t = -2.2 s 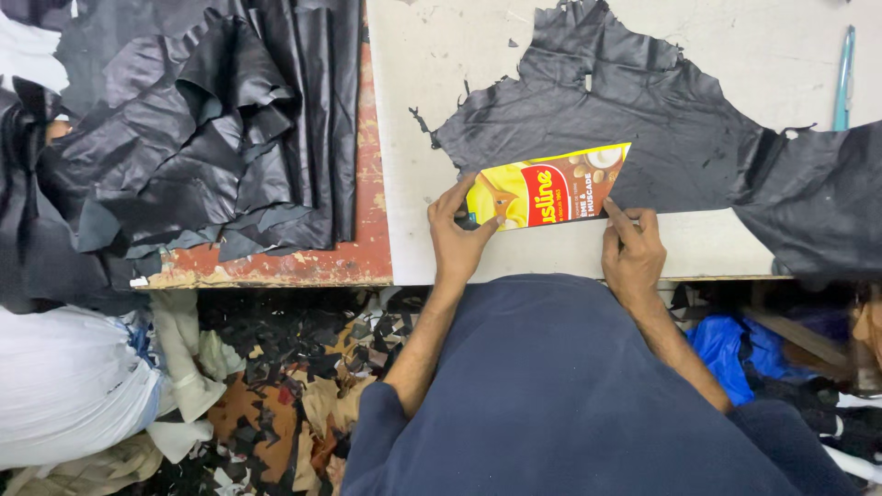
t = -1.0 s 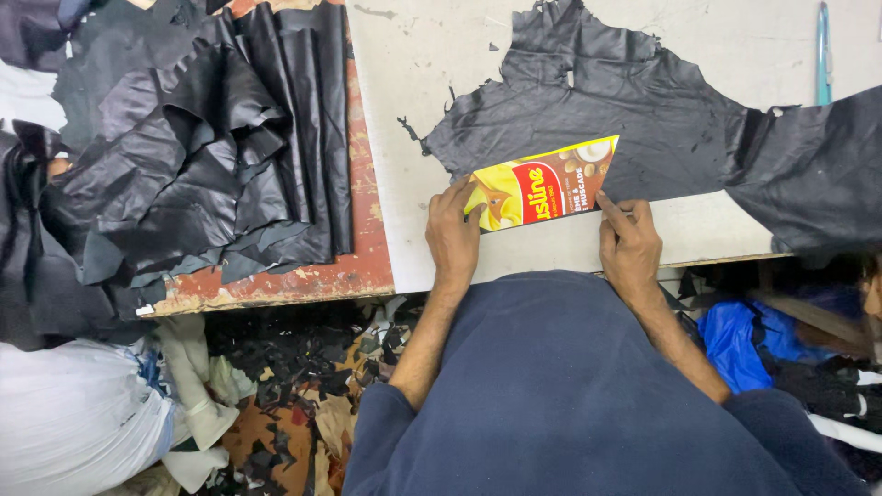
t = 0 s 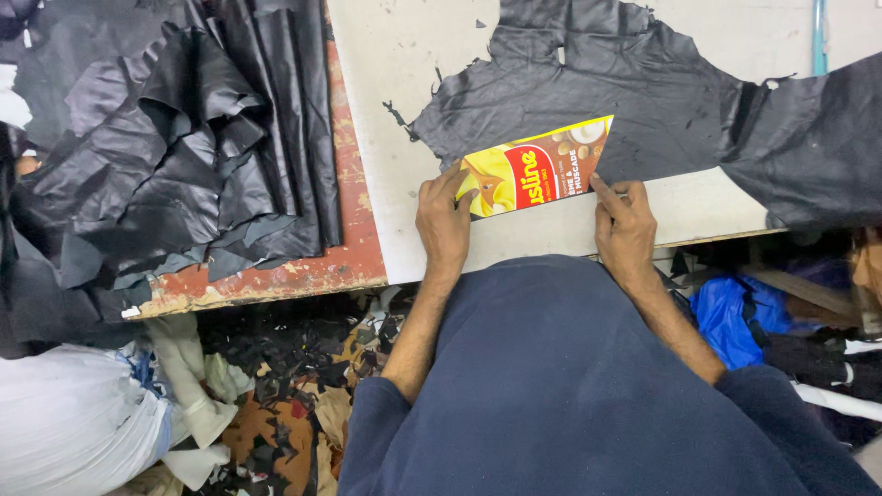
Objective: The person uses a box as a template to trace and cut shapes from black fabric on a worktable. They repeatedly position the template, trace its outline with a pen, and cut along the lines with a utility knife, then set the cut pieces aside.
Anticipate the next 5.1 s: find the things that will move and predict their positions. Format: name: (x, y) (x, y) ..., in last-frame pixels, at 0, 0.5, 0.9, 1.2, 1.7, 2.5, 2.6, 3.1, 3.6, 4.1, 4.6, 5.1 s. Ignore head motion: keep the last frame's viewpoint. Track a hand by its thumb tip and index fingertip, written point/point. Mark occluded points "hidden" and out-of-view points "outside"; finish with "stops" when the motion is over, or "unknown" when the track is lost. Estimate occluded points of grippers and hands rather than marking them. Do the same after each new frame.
teal utility knife: (819, 34) (819, 34) (819, 34) (819, 34) outside (638, 27) (617, 33) (511, 60) (515, 139) (627, 114) (617, 143) (594, 263)
left hand: (473, 194)/(464, 170) (485, 191)/(486, 166) (510, 199)/(531, 153) (515, 197)/(537, 152) (518, 183)/(521, 140) (526, 182)/(522, 149) (528, 183)/(522, 153) (521, 182)/(520, 147) (536, 189)/(518, 153) (534, 188)/(513, 149) (534, 150)/(598, 108) (527, 166)/(602, 141)
right hand: (602, 203)/(592, 177) (605, 199)/(598, 173) (606, 197)/(600, 171) (793, 57)/(818, 25) outside (465, 148)/(445, 148) (465, 151)/(447, 152) (490, 121)/(470, 123) (531, 142)/(524, 132) (663, 117)/(639, 106) (608, 147)/(613, 135) (587, 258)/(594, 239)

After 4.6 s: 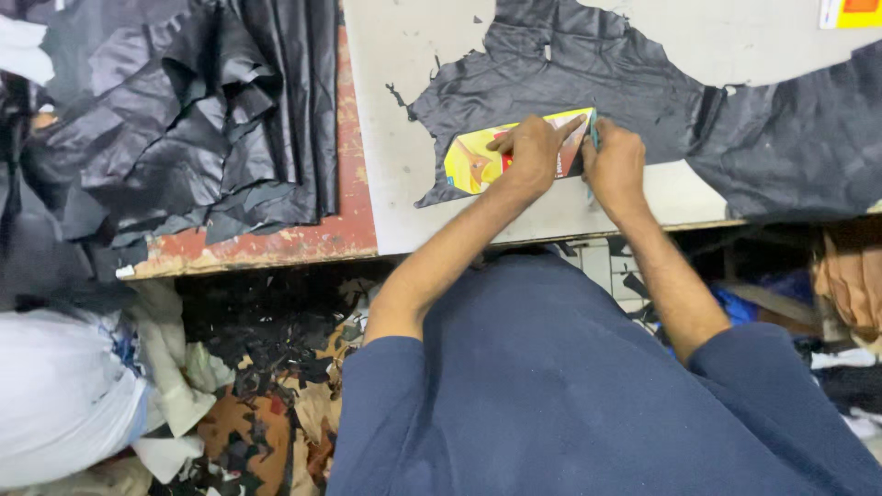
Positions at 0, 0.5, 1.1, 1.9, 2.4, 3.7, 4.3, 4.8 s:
yellow printed cardboard template: (518, 152) (518, 152) (518, 152) (518, 152) (518, 152) (560, 32) outside outside
teal utility knife: (594, 131) (559, 237) (439, 186) (514, 192) (568, 196) (625, 4) outside outside
white rounded cardboard template: hidden hidden hidden hidden hidden outside outside (528, 48)
pointed black leather piece: hidden hidden hidden hidden hidden (552, 63) outside outside
left hand: (522, 141)/(580, 105) (515, 156)/(582, 134) (531, 148)/(550, 130) (547, 140)/(536, 114) (511, 170)/(524, 138) (481, 124)/(458, 69) (444, 118)/(421, 86) (405, 107)/(399, 110)
right hand: (587, 136)/(592, 126) (565, 235)/(573, 219) (460, 198)/(461, 178) (486, 202)/(468, 187) (575, 198)/(559, 186) (633, 18)/(617, 7) outside (589, 20)/(575, 5)

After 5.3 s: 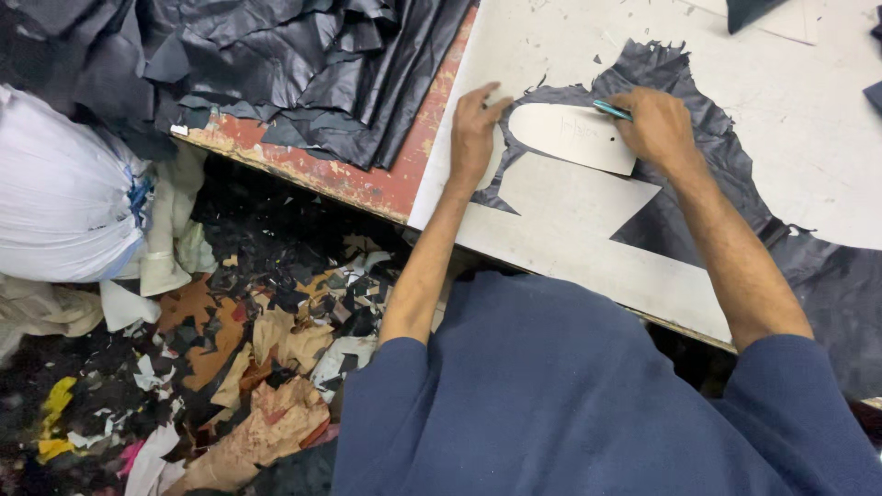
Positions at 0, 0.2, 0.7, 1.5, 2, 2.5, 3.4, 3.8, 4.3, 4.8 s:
teal utility knife: (612, 110) (605, 111) (613, 211) (615, 216) (622, 216) (625, 214) (512, 138) (567, 163) (633, 193) (630, 114)
left hand: (494, 121)/(507, 100) (496, 127)/(509, 117) (503, 141)/(509, 126) (510, 146)/(513, 130) (511, 144)/(515, 129) (512, 141)/(518, 126) (606, 154)/(576, 131) (603, 156)/(580, 136) (571, 133)/(611, 152) (549, 146)/(611, 135)
right hand: (615, 116)/(607, 103) (610, 115)/(600, 101) (610, 208)/(629, 177) (612, 215)/(626, 182) (617, 212)/(630, 184) (618, 208)/(631, 179) (524, 154)/(520, 137) (543, 175)/(527, 151) (658, 207)/(636, 190) (644, 129)/(638, 109)

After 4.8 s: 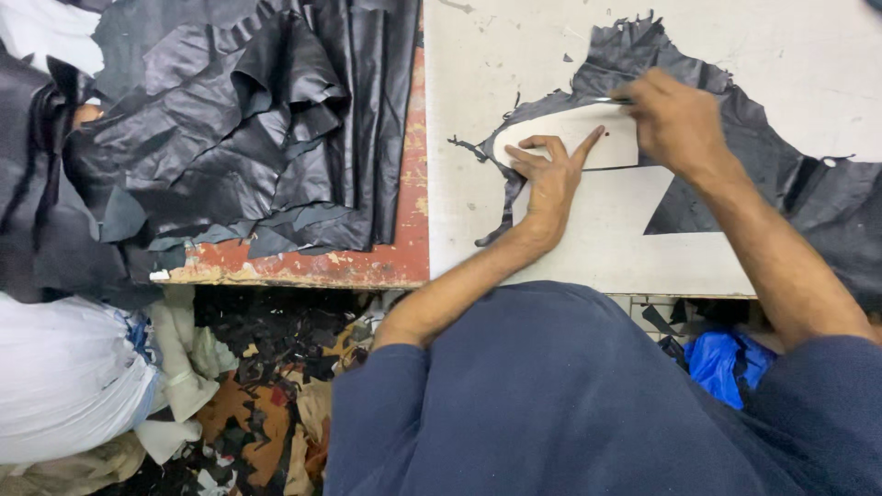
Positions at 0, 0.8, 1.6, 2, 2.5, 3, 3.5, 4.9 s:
teal utility knife: (616, 99) hidden (661, 94) (644, 117) (582, 150) (522, 183) (508, 147) (611, 119)
white rounded cardboard template: (569, 135) (569, 135) (569, 135) (569, 135) (569, 135) (569, 135) (569, 135) (534, 44)
left hand: (538, 155)/(599, 122) (556, 171)/(594, 139) (535, 169)/(600, 133) (537, 137)/(619, 102) (531, 145)/(618, 100) (559, 112)/(581, 106) (582, 121)/(607, 103) (516, 102)/(502, 65)
right hand: (636, 109)/(623, 92) (554, 120)/(534, 112) (688, 95)/(672, 93) (645, 125)/(647, 106) (636, 192)/(641, 176) (521, 193)/(527, 177) (495, 161)/(498, 158) (594, 130)/(613, 122)

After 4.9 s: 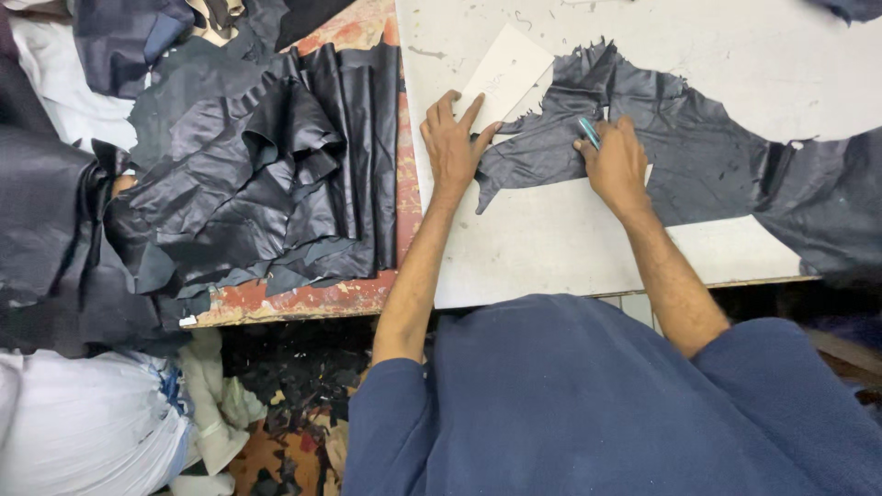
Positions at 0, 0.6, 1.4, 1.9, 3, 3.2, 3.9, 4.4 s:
teal utility knife: (588, 132) (540, 142) (641, 151) outside (782, 85) (771, 95) (805, 86) (743, 188)
white rounded cardboard template: (504, 76) (503, 75) (503, 74) (504, 55) (493, 74) stops
rounded black leather piece: (537, 156) (528, 160) outside outside (799, 11) (778, 20) outside hidden
small stack of black leather pieces: (848, 8) (848, 8) (848, 8) outside (813, 0) (792, 9) outside hidden
left hand: (498, 129)/(481, 98) (493, 123)/(477, 97) (494, 116)/(477, 94) (508, 70)/(508, 49) (785, 55)/(779, 27) (771, 91)/(784, 28) (704, 6)/outside unknown
right hand: (575, 144)/(591, 135) (539, 151)/(540, 133) (654, 155)/(653, 138) outside (766, 53)/(753, 60) (767, 56)/(748, 74) (787, 58)/(757, 62) (723, 189)/(706, 179)

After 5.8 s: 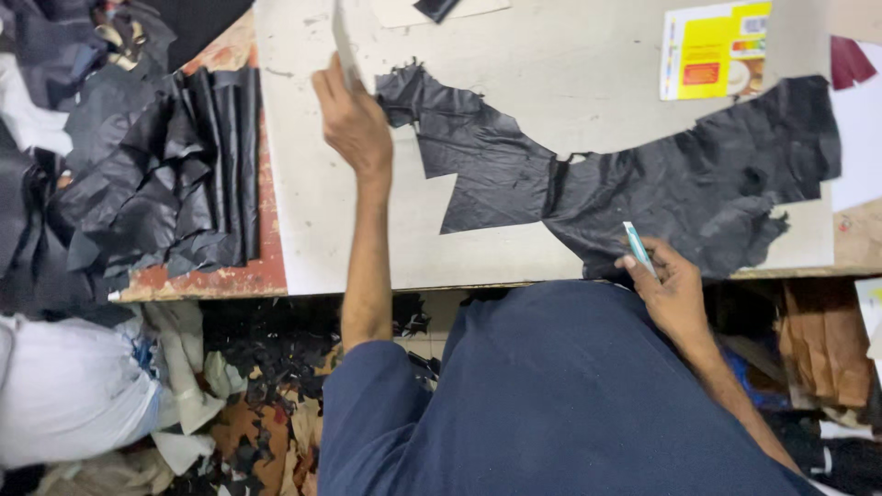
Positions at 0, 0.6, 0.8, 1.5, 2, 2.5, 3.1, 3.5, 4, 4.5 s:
teal utility knife: (639, 252) (658, 319) (659, 325) (879, 380) (859, 294) (745, 262) (708, 340) (796, 149) (530, 179) (521, 211)
large black leather hide: (531, 186) (531, 186) (531, 186) (551, 198) (524, 179) (538, 183) (537, 199) (488, 50) (418, 143) (428, 169)
white rounded cardboard template: (345, 48) (682, 256) (700, 235) outside outside outside outside hidden hidden hidden
left hand: (362, 82)/(345, 68) (639, 246)/(639, 237) (649, 227)/(647, 227) (565, 198)/(572, 161) (393, 120)/(387, 114) (447, 117)/(428, 106) (360, 147)/(365, 142) (167, 48)/(149, 20) (211, 246)/(193, 226) (332, 233)/(314, 212)
right hand: (626, 257)/(623, 239) (638, 320)/(643, 305) (638, 322)/(638, 312) outside (833, 289)/(833, 282) (715, 261)/(763, 258) (699, 310)/(697, 312) outside (505, 191)/(524, 162) (501, 223)/(528, 187)

